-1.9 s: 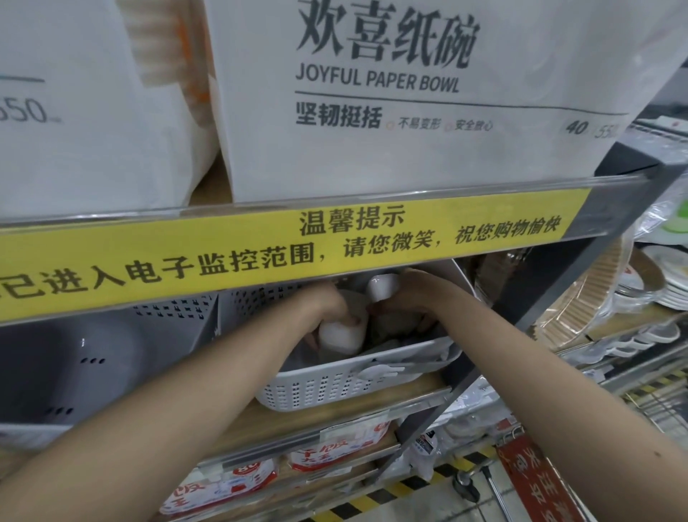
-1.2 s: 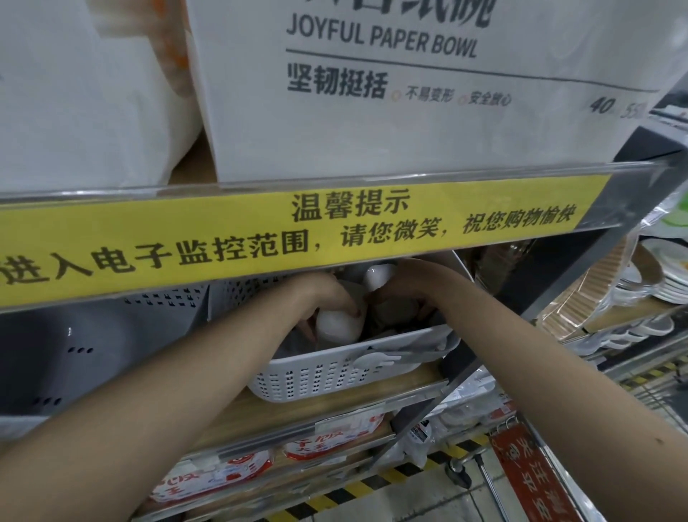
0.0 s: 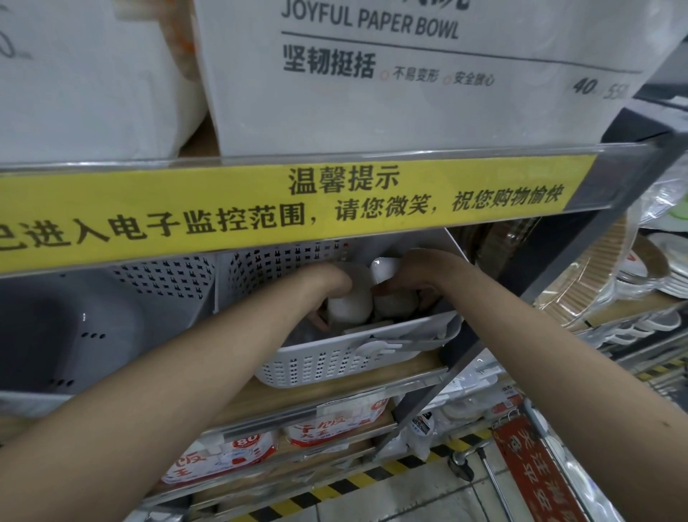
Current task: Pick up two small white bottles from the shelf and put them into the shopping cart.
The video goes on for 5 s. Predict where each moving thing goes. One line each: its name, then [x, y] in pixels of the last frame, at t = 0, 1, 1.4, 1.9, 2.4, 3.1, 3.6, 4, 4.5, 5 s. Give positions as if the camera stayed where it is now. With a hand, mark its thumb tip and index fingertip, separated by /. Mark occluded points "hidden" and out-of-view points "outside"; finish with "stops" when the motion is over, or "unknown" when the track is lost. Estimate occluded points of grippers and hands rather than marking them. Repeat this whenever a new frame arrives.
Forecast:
clear pack of wooden swabs: hidden hidden hidden [590, 506] [590, 506] [600, 500] [549, 508] [564, 505] [606, 500] [682, 457]
left hand: [345, 289]/[332, 296] [353, 279]/[340, 265] [577, 432]/[596, 377] outside/[679, 512] [622, 469]/[618, 456] [598, 500]/[594, 499] [552, 512]/[529, 488] [557, 492]/[550, 486] [602, 492]/[600, 490] [670, 450]/[673, 449]
right hand: [368, 293]/[393, 275] [402, 286]/[395, 259] [657, 479]/[642, 442] outside outside outside outside outside outside outside

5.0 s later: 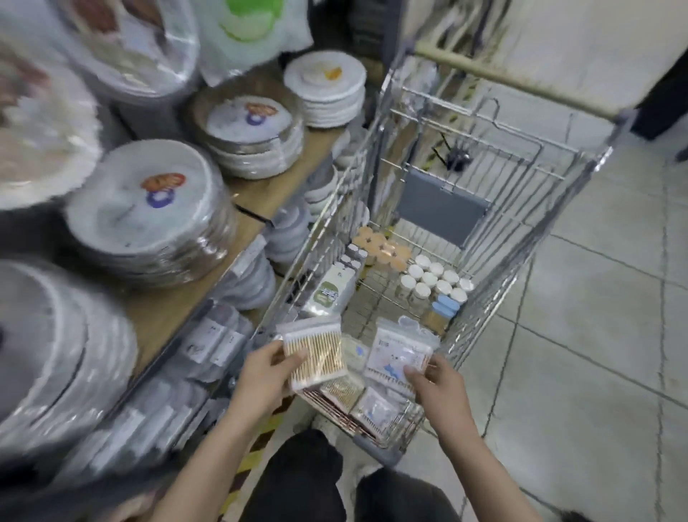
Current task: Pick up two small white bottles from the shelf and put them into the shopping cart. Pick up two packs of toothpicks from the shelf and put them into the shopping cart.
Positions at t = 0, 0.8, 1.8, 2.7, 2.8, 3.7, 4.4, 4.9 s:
clear pack of wooden swabs: [313, 352] outside hidden hidden hidden outside outside outside
swab pack with blue label: [399, 356] outside hidden hidden hidden outside outside outside
left hand: [305, 351]/[309, 346] outside unknown
right hand: [406, 366]/[408, 362] outside unknown

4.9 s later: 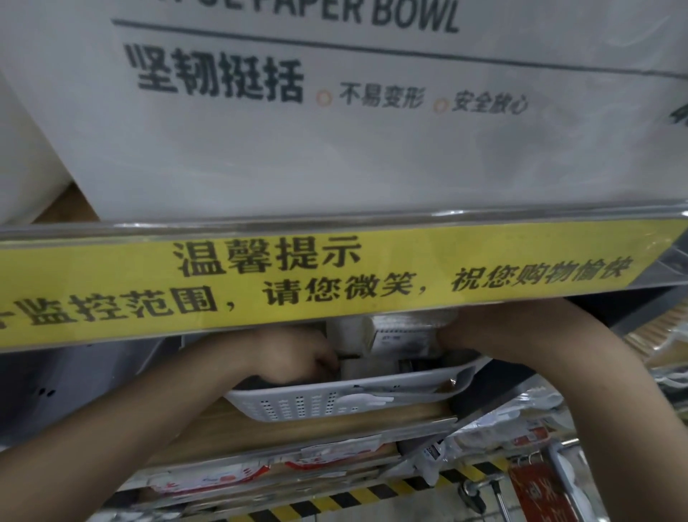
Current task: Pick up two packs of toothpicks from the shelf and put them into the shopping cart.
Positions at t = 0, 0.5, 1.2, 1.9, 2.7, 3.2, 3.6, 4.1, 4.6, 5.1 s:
clear pack of wooden swabs: [371, 368] [375, 364] [385, 367] hidden hidden hidden hidden hidden hidden hidden
swab pack with blue label: [387, 328] [371, 327] [301, 336] [314, 369] hidden hidden hidden hidden hidden hidden
left hand: [329, 369]/[341, 372] [321, 372]/[338, 383] [299, 359]/[311, 310] [296, 370]/[304, 364] [532, 489]/[550, 433] outside outside outside outside outside

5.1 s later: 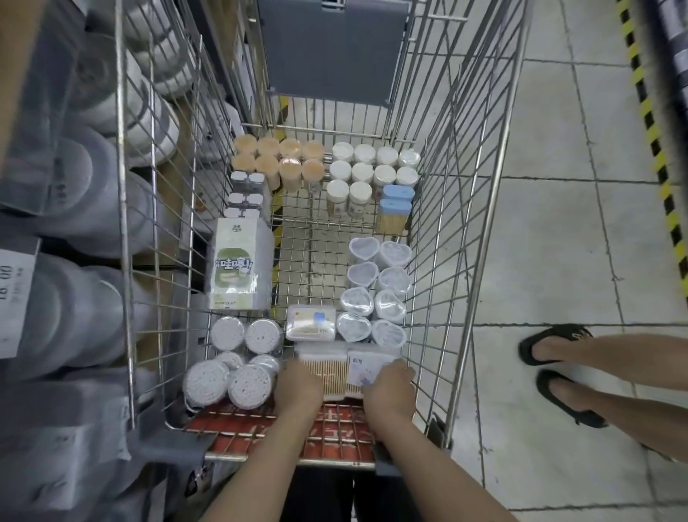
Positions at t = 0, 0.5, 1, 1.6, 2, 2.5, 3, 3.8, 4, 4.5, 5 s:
clear pack of wooden swabs: [323, 371] [323, 377] [305, 403] hidden hidden hidden hidden hidden hidden hidden hidden
swab pack with blue label: [369, 370] [372, 380] [383, 393] outside hidden hidden hidden hidden hidden hidden hidden
left hand: [310, 380]/[308, 376] [316, 389]/[313, 383] [283, 412]/[285, 396] unknown
right hand: [373, 383]/[395, 367] [385, 390]/[385, 388] [402, 405]/[401, 395] outside unknown

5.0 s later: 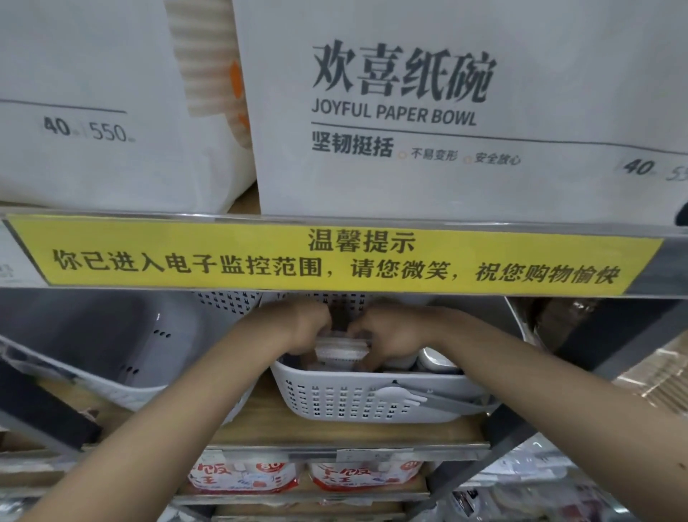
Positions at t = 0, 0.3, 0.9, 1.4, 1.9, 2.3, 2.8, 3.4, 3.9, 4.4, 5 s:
clear pack of wooden swabs: [340, 353] [329, 362] [330, 363] hidden hidden hidden hidden hidden hidden hidden hidden
swab pack with blue label: [343, 346] [335, 358] [337, 353] hidden hidden hidden hidden hidden hidden hidden hidden
left hand: [314, 363]/[319, 344] [339, 349]/[332, 347] [331, 333]/[343, 331] [382, 322]/[390, 309] outside outside outside outside outside outside outside
right hand: [352, 371]/[353, 350] [350, 360]/[360, 363] [359, 356]/[344, 332] [445, 350]/[432, 324] outside outside outside outside outside outside outside

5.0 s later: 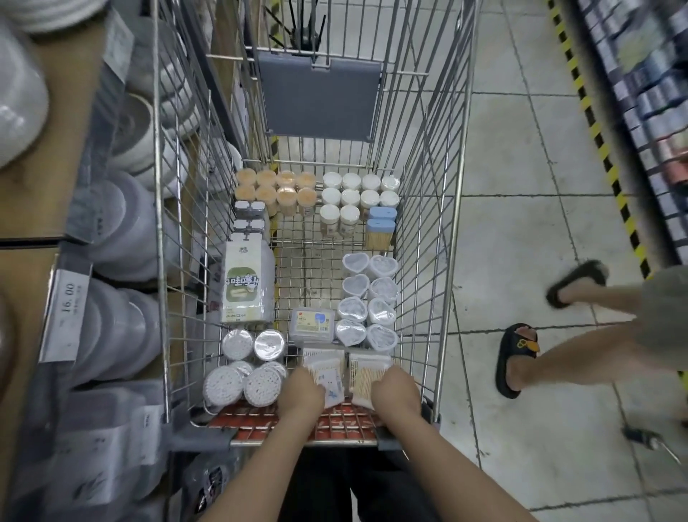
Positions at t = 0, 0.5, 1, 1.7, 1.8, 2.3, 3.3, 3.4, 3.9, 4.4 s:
swab pack with blue label: [324, 376] [312, 377] outside hidden hidden hidden hidden hidden hidden hidden
clear pack of wooden swabs: [369, 379] [382, 374] [357, 387] hidden hidden hidden hidden hidden hidden hidden
left hand: [316, 384]/[311, 381] [294, 375]/[292, 379] outside unknown
right hand: [383, 388]/[382, 385] [401, 370]/[402, 372] [387, 378]/[384, 374] unknown

